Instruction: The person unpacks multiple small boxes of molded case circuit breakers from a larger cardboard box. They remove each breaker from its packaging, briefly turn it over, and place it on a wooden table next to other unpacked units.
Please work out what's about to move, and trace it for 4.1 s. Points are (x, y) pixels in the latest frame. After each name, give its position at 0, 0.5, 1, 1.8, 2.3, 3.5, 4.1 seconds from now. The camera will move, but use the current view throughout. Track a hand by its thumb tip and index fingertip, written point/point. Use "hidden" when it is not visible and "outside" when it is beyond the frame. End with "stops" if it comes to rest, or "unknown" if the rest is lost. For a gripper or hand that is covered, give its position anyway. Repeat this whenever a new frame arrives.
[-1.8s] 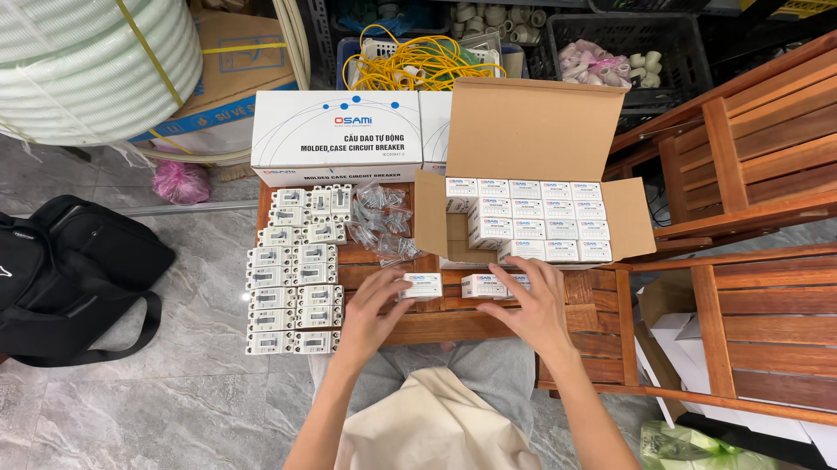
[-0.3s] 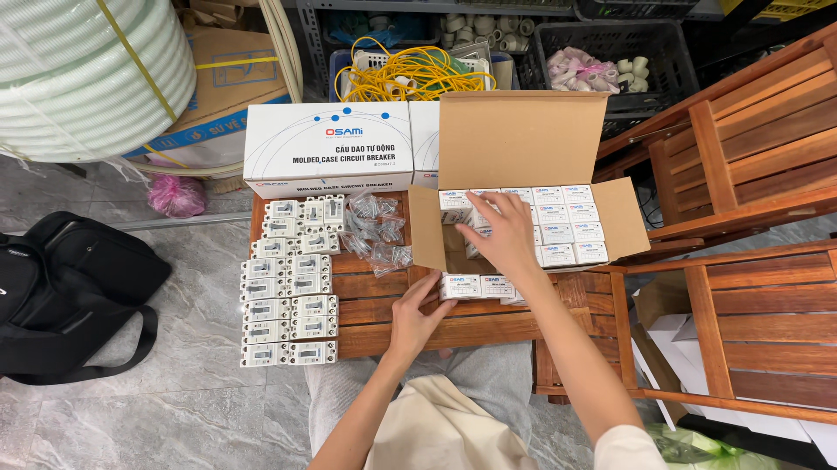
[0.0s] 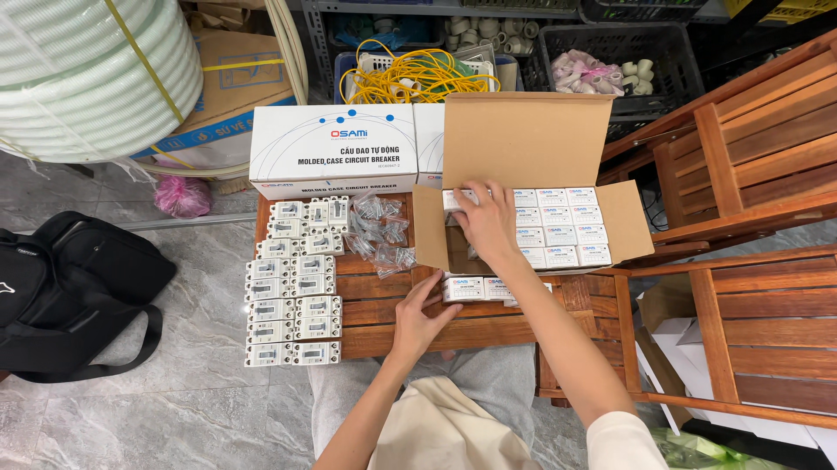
small white OSAMI box: (458, 200) (459, 216) (465, 206) (407, 273) (405, 281) (431, 322) (445, 336)
large open cardboard box: (530, 210) (530, 210) (515, 206) stops
left hand: (460, 307)/(440, 271) (424, 268)/(397, 250) (415, 239)/(411, 230) (409, 300)/(386, 266) (406, 304)/(384, 273) (424, 335)/(415, 291) (421, 353)/(429, 312)
right hand: (457, 213)/(456, 193) (460, 230)/(484, 200) (462, 221)/(485, 199) (494, 305)/(592, 274) (496, 305)/(547, 290) (438, 342)/(441, 297) (452, 346)/(439, 310)

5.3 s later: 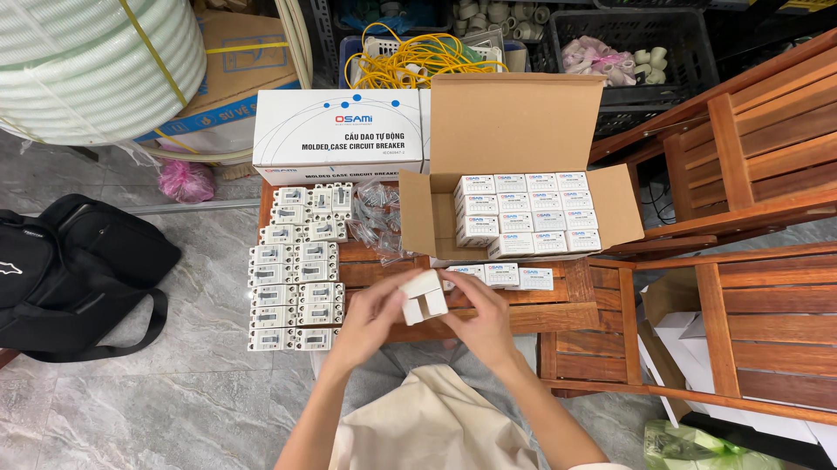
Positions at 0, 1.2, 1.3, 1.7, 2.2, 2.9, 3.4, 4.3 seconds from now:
white circuit breaker: (318, 252) (318, 252) (318, 252) (318, 252) (318, 252) (304, 256) (391, 258) (420, 258)
left hand: (402, 291)/(422, 274) (391, 285)/(404, 263) (391, 286)/(402, 266) (385, 290)/(398, 268) (371, 291)/(376, 268) (310, 249)/(308, 253) (394, 273)/(389, 269) (432, 311)/(378, 235)
right hand: (432, 309)/(441, 274) (451, 298)/(448, 292) (452, 298)/(449, 291) (447, 302)/(443, 292) (449, 304)/(449, 290) (459, 295)/(460, 285) (403, 289)/(408, 250) (442, 272)/(445, 240)

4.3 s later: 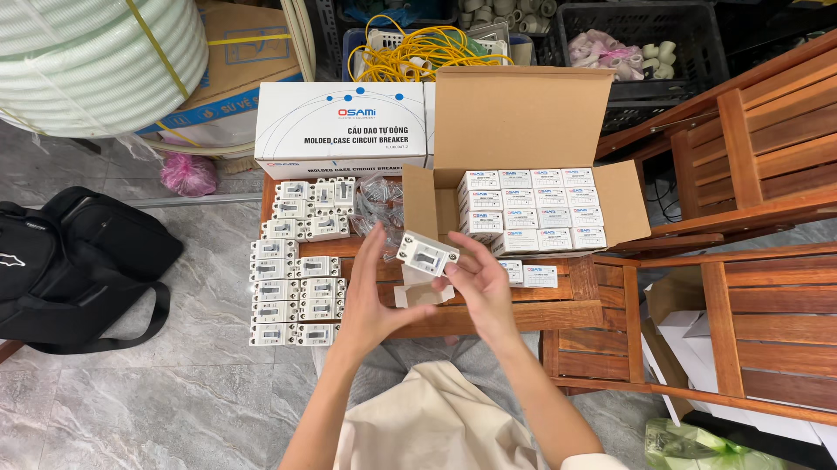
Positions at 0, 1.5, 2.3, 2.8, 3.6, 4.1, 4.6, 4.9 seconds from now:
white circuit breaker: (426, 255) (426, 294) (428, 297) (428, 297) (428, 297) (428, 297) (428, 297) hidden
small clear bag of screws: hidden hidden hidden (369, 207) (374, 197) (414, 265) (418, 267) (422, 280)
left hand: (438, 309)/(383, 231) (421, 317)/(411, 266) (371, 225)/(377, 210) (372, 223)/(373, 216) (360, 193)/(360, 191) (406, 250)/(408, 242) (410, 280)/(411, 263) (418, 295)/(416, 267)
right hand: (447, 269)/(450, 236) (431, 303)/(442, 291) (427, 297)/(436, 300) (445, 278)/(446, 274) (437, 263)/(438, 237) (421, 279)/(420, 246) (422, 283)/(423, 260) (435, 282)/(428, 272)

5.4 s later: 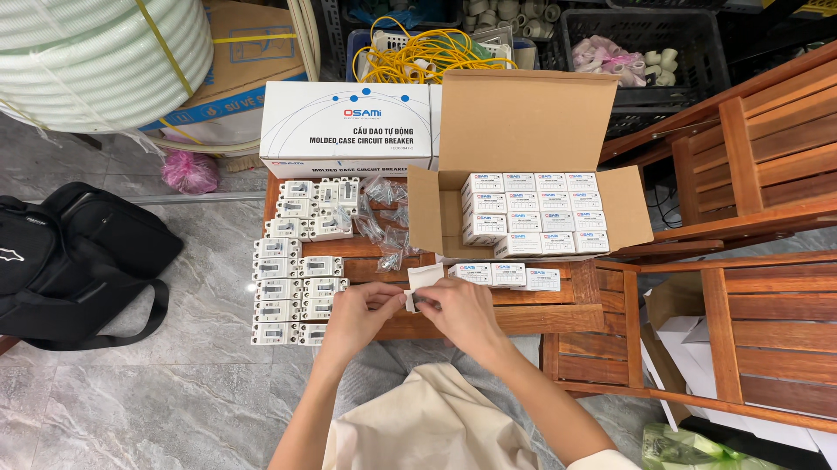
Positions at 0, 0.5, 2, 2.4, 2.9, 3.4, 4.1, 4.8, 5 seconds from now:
small white OSAMI box: (424, 290) (433, 292) (423, 305) (422, 306) (422, 305) (423, 306) (423, 306) (429, 278) (441, 273)
left hand: (403, 299)/(402, 292) (426, 296)/(411, 273) (410, 314)/(416, 295) (411, 313)/(415, 297) (410, 315)/(416, 302) (413, 320)/(417, 310) (414, 319)/(430, 315) (416, 291)/(427, 284) (429, 286)/(442, 278)
right hand: (422, 303)/(417, 297) (463, 284)/(463, 278) (439, 309)/(433, 300) (436, 323)/(429, 304) (437, 316)/(429, 312) (438, 317)/(429, 314) (437, 316)/(432, 314) (476, 287)/(481, 275) (482, 284)/(484, 274)

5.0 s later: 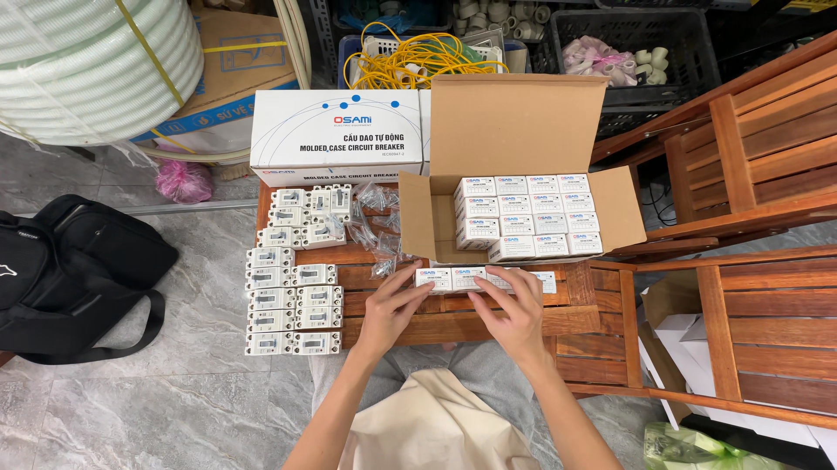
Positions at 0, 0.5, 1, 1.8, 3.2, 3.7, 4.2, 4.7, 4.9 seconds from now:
small white OSAMI box: (480, 230) (480, 230) (478, 230) (458, 248) (475, 274) (472, 263) (457, 283) (441, 313) (437, 316)
left hand: (422, 292)/(434, 284) (426, 290)/(436, 281) (418, 291)/(416, 274) (423, 253)/(433, 233) (447, 273)/(463, 230) (428, 239)/(458, 220) (463, 272)/(451, 247) (433, 304)/(435, 279) (417, 312)/(426, 275)
right hand: (473, 289)/(475, 279) (477, 264)/(477, 253) (485, 242)/(487, 222) (455, 257)/(445, 224) (442, 278)/(466, 234) (443, 280)/(485, 240) (418, 302)/(471, 253) (438, 323)/(449, 291) (458, 312)/(449, 307)

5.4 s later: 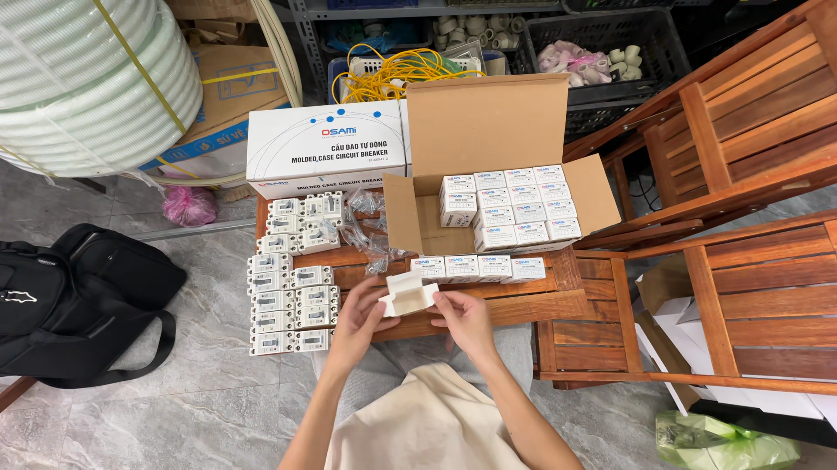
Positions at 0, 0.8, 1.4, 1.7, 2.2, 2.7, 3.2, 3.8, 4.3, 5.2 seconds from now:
white circuit breaker: (319, 236) (319, 236) (321, 240) (333, 249) (394, 265) (401, 264) (412, 274) (417, 290) (407, 296) (410, 295)
left hand: (381, 305)/(378, 279) (336, 273)/(332, 262) (316, 254)/(309, 233) (336, 265)/(327, 239) (402, 280)/(385, 247) (398, 267)/(396, 251) (410, 312)/(390, 262) (414, 308)/(390, 260) (412, 311)/(386, 261) (366, 259)/(368, 253)
right hand: (435, 296)/(431, 297) (438, 298)/(434, 292) (449, 296)/(441, 293) (468, 292)/(455, 296) (415, 265)/(415, 245) (417, 263)/(418, 241) (429, 274)/(433, 255) (420, 290)/(429, 275) (410, 298)/(421, 299) (424, 273)/(423, 266)

